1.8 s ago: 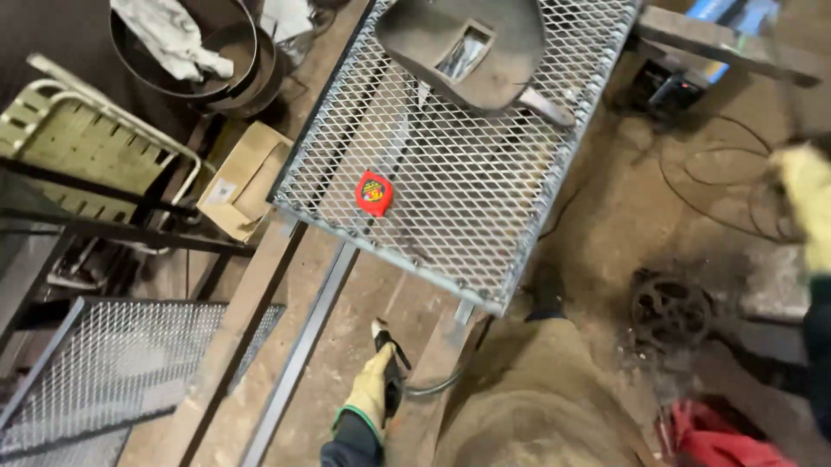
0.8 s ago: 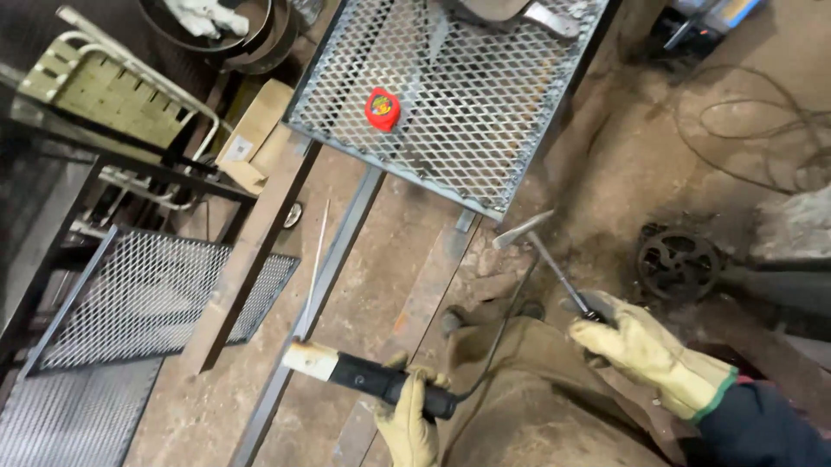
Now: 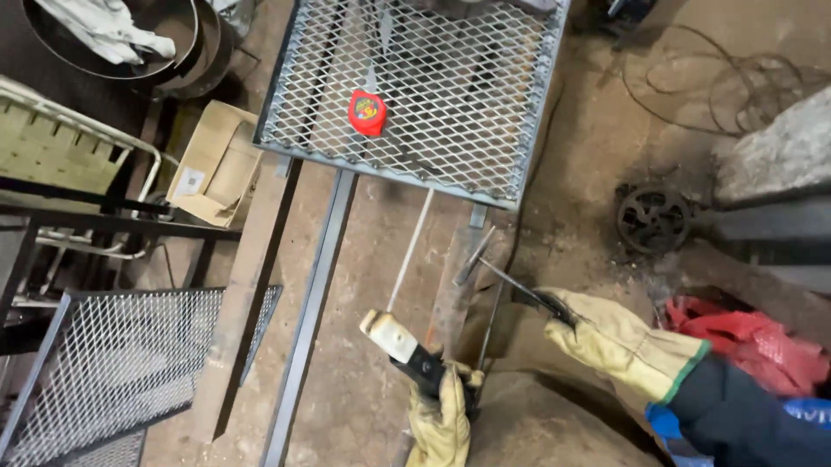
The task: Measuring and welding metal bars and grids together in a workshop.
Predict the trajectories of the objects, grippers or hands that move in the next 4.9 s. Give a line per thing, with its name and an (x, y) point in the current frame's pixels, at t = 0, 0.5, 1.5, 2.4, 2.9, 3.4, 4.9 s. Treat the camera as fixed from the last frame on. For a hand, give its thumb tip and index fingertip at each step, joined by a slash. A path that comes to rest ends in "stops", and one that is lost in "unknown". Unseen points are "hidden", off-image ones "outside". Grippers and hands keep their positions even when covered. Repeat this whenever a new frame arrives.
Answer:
black and white electrode holder: (417, 362) (443, 372) (474, 350) (485, 328) (480, 327) (480, 322) (482, 314)
metal chipping hammer: (508, 279) (504, 261) (506, 245) (505, 248) (505, 250) (500, 247) (493, 237)
left hand: (449, 371)/(437, 351) (469, 384)/(469, 371) (494, 378)/(472, 358) (506, 350)/(471, 334) (502, 346)/(468, 328) (502, 343)/(470, 326) (503, 336)/(472, 326)
right hand: (557, 289)/(538, 303) (545, 296)/(540, 282) (549, 274)/(542, 271) (554, 273)/(545, 269) (555, 276)/(547, 274) (554, 272)/(545, 271) (534, 263)/(521, 251)

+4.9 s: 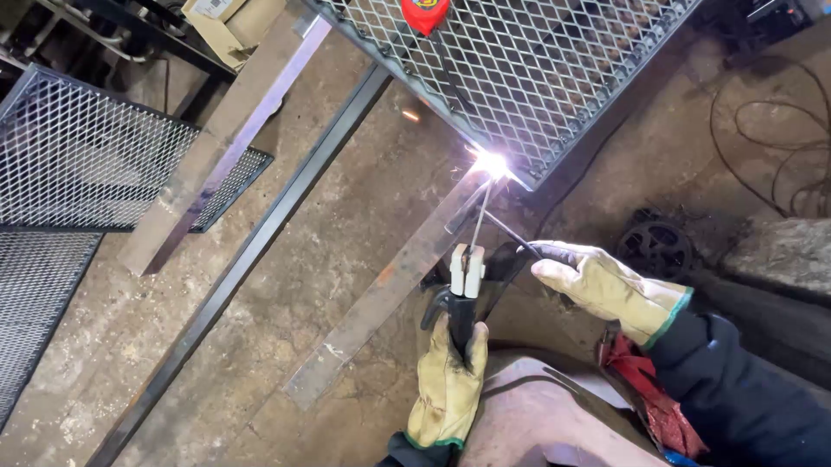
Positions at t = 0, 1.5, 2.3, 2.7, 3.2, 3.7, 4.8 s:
left hand: (478, 332)/(449, 312) (476, 327)/(457, 309) (479, 323)/(456, 296) (478, 321)/(459, 299) (477, 324)/(449, 299) (481, 325)/(452, 296) (480, 321)/(460, 299)
right hand: (538, 272)/(527, 254) (538, 270)/(525, 253) (540, 266)/(529, 250) (540, 264)/(530, 238) (539, 267)/(536, 246) (543, 269)/(534, 249) (536, 263)/(526, 242)

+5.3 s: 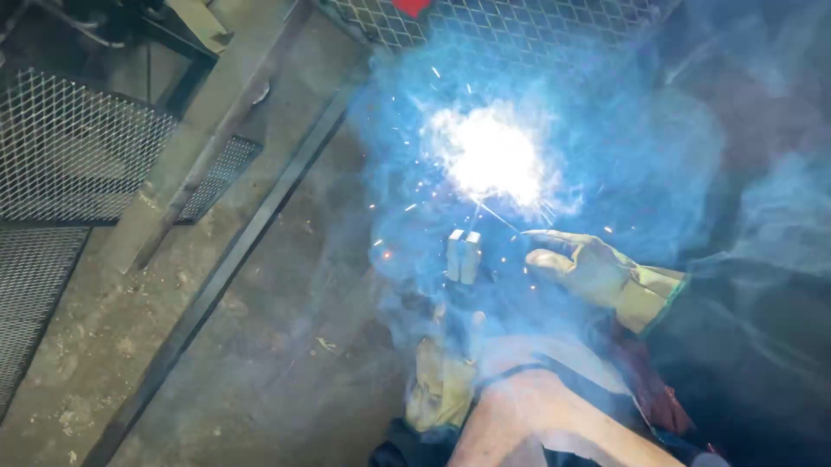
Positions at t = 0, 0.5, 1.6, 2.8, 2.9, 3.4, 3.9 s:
black and white electrode holder: (461, 288) (454, 298) (408, 294) (380, 256) (372, 263) (352, 265) (359, 266)
metal chipping hammer: (501, 219) (503, 219) (513, 224) (337, 232) (329, 255) (333, 264) (340, 261)
left hand: (475, 322)/(451, 298) (468, 326)/(456, 304) (452, 322)/(442, 310) (416, 270)/(414, 261) (405, 270)/(413, 260) (364, 278)/(387, 257) unknown
right hand: (535, 262)/(523, 241) (538, 263)/(523, 246) (551, 268)/(541, 251) (393, 269)/(406, 232) (380, 278)/(391, 246) (387, 271)/(383, 252) (406, 262)/(391, 246)

